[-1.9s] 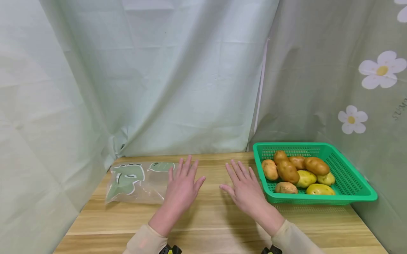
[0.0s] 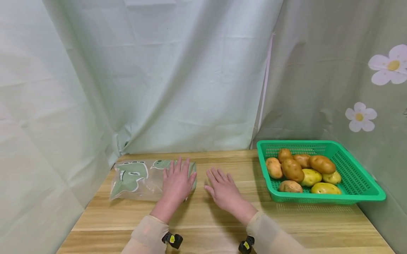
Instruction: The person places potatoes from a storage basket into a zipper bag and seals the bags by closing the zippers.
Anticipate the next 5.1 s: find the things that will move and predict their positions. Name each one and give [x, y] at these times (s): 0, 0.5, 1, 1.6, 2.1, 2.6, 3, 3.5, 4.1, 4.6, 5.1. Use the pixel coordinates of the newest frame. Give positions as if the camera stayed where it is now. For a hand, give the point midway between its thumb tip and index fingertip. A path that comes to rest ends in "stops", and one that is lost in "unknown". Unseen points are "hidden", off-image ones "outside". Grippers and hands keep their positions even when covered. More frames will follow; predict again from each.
clear zipper bag with green dinosaur print: [153, 180] [153, 180] [152, 179] [153, 180] [154, 179] [157, 177] [162, 175] [168, 175] [179, 173] stops
left hand: [185, 166] [184, 168] [183, 170] [177, 169] [174, 166] [177, 164] [180, 169] [181, 171] [188, 165] [191, 165] [191, 164]
right hand: [200, 180] [193, 184] [189, 187] [189, 187] [189, 183] [189, 181] [192, 181] [199, 184] [209, 181] [213, 178] [219, 171]

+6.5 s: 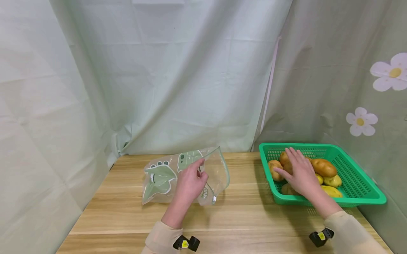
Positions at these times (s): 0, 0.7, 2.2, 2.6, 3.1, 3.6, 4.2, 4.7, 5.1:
large brown potato: [290, 169] [290, 169] [293, 169] [294, 165] [290, 158] [276, 154] [253, 155] [233, 160] [224, 165]
right hand: [274, 159] [281, 164] [284, 165] [285, 161] [280, 153] [269, 150] [246, 151] [228, 156] [217, 159]

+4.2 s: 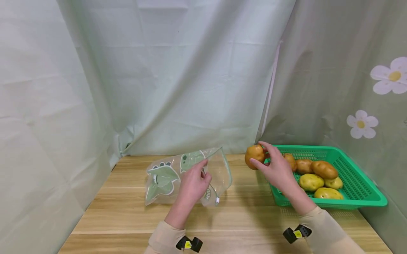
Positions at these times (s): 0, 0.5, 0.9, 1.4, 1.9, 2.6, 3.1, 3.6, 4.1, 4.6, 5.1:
large brown potato: [256, 157] [237, 161] [227, 166] [220, 169] [173, 189] stops
right hand: [249, 152] [230, 157] [220, 160] [214, 163] [216, 163] [233, 159] [247, 160] [264, 159] [270, 160] [269, 165] [269, 169]

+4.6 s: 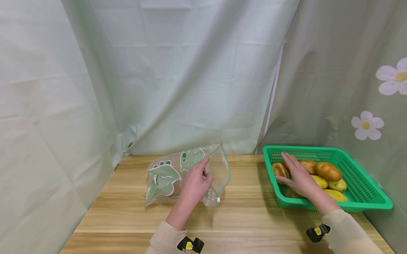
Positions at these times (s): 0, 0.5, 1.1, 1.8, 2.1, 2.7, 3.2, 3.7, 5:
light orange potato: [280, 173] [280, 173] [280, 172] [280, 172] [280, 173] [279, 172] [280, 166] [282, 161] [260, 156]
right hand: [272, 166] [271, 170] [272, 174] [271, 174] [271, 174] [273, 172] [274, 167] [275, 161] [254, 156]

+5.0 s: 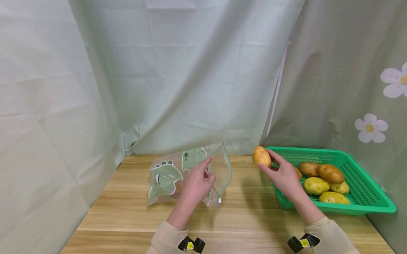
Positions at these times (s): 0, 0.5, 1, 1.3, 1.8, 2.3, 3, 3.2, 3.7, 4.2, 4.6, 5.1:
light orange potato: [262, 157] [248, 160] [235, 161] [229, 163] [221, 165] hidden hidden hidden hidden hidden hidden hidden
right hand: [256, 157] [243, 159] [230, 161] [223, 162] [215, 164] [215, 164] [238, 162] [245, 162] [264, 161] [274, 161] [280, 162] [282, 164]

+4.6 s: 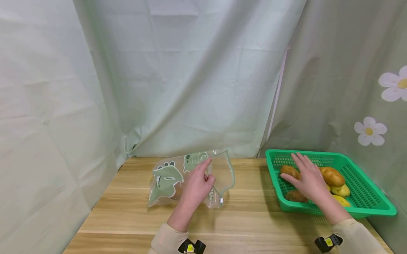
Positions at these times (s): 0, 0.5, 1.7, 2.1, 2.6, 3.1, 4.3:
right hand: [280, 165] [283, 167] [281, 169] [281, 170] [281, 172] [281, 174] [282, 175]

